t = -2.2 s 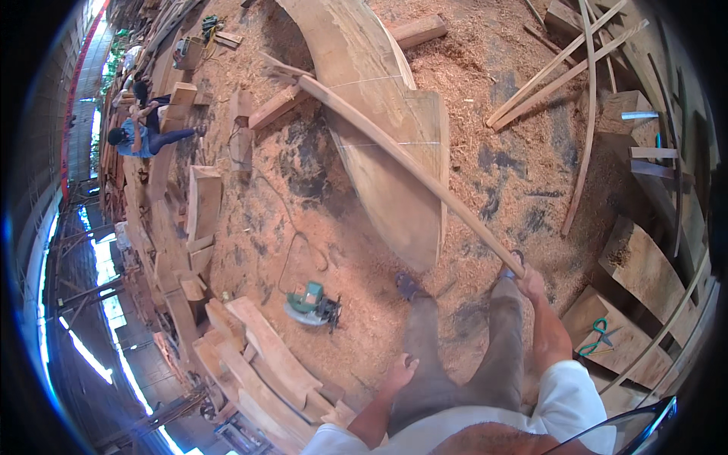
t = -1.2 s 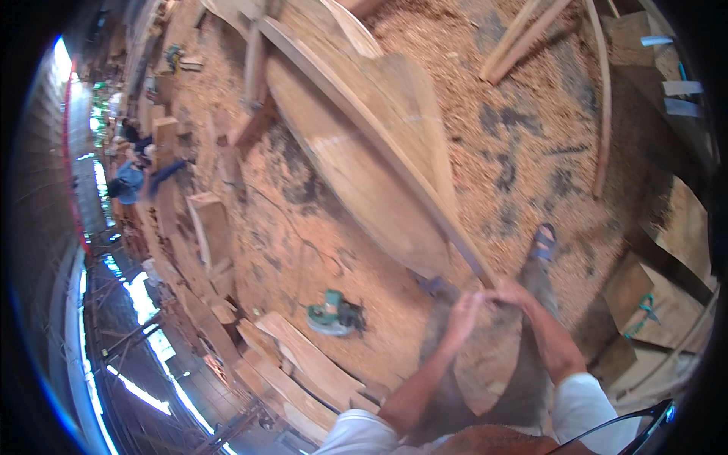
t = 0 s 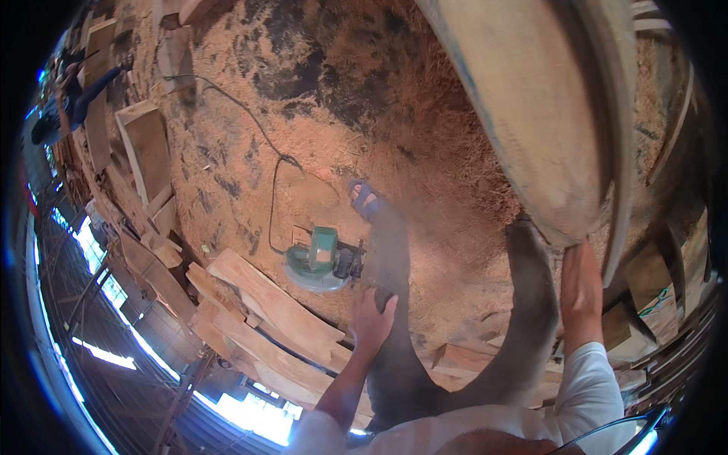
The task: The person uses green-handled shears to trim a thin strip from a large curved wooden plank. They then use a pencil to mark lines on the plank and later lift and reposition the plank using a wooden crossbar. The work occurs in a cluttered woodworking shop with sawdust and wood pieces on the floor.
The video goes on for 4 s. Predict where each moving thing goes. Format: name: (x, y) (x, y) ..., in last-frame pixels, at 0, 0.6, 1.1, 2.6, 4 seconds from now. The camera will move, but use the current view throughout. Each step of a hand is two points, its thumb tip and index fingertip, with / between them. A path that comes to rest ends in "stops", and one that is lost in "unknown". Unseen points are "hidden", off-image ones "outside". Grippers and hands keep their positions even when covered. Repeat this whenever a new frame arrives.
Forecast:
long wooden lever with crosspiece: (618, 102) (618, 102) (618, 102) outside hidden
left hand: (394, 300)/(375, 288) (348, 300)/(337, 286) (348, 298)/(337, 285) (377, 276)/(364, 267) (158, 323)/(142, 281)
right hand: (586, 211)/(572, 202) (596, 224)/(583, 214) (581, 212)/(568, 200) (485, 249)/(508, 238) (87, 211)/(105, 178)

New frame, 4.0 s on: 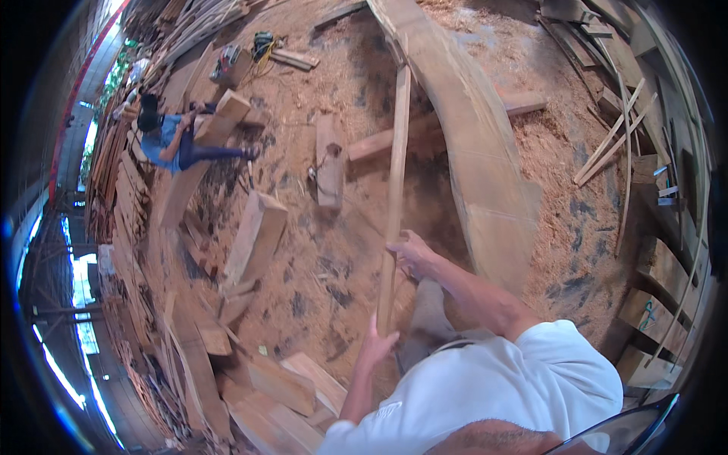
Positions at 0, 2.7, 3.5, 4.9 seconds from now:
long wooden lever with crosspiece: (397, 176) hidden outside (254, 75)
left hand: (399, 332)/(380, 308) outside (413, 34)/(438, 38) (373, 45)/(387, 43)

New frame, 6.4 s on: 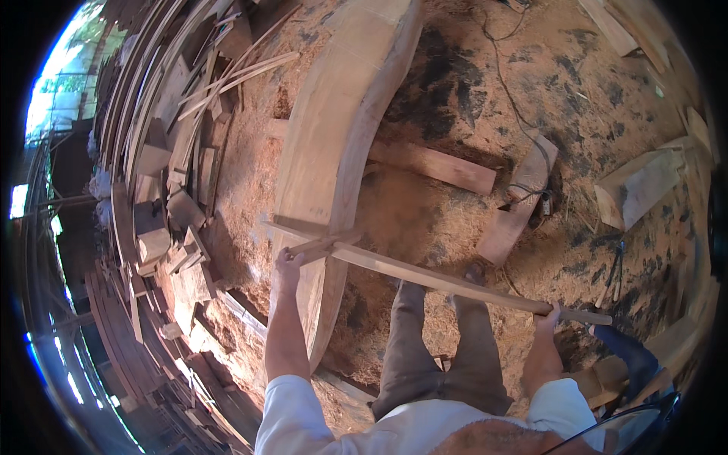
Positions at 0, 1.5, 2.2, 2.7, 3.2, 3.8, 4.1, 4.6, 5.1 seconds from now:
long wooden lever with crosspiece: (427, 276) (416, 238) (421, 234) (417, 231) (420, 224) (430, 252) (409, 236) (420, 238) (420, 239)
left hand: (303, 254)/(290, 247) (318, 194)/(300, 190) (314, 195)/(296, 194) (320, 193)/(299, 191) (321, 194)/(299, 195) (337, 189)/(317, 181) (477, 257)/(474, 242) (472, 256)/(475, 250) (472, 259)/(476, 251)
right hand: (555, 298)/(553, 300) (565, 310)/(559, 309) (566, 289)/(563, 289) (577, 292)/(574, 290) (576, 273)/(573, 275) (583, 279)/(580, 278) (586, 275)/(582, 274) (588, 281)/(583, 281) (586, 281)/(582, 282)

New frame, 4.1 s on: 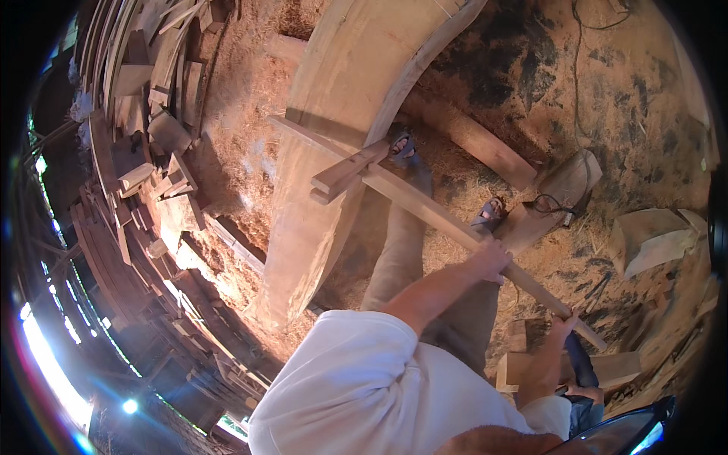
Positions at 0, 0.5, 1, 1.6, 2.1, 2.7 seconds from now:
long wooden lever with crosspiece: (430, 212) (441, 217) (442, 220) (438, 235) (406, 293) (185, 331)
large curved wooden plank: (336, 108) (337, 113) (340, 113) (319, 113) (246, 136) (151, 246)
left hand: (498, 276)/(500, 257) (493, 271)/(498, 265) (492, 272)/(498, 264) (465, 296)/(477, 285) (397, 350)/(413, 302) (212, 283)/(211, 214)
right hand: (576, 309)/(573, 306) (575, 316)/(571, 312) (573, 317)/(570, 317) (584, 374)/(576, 371) outside unknown

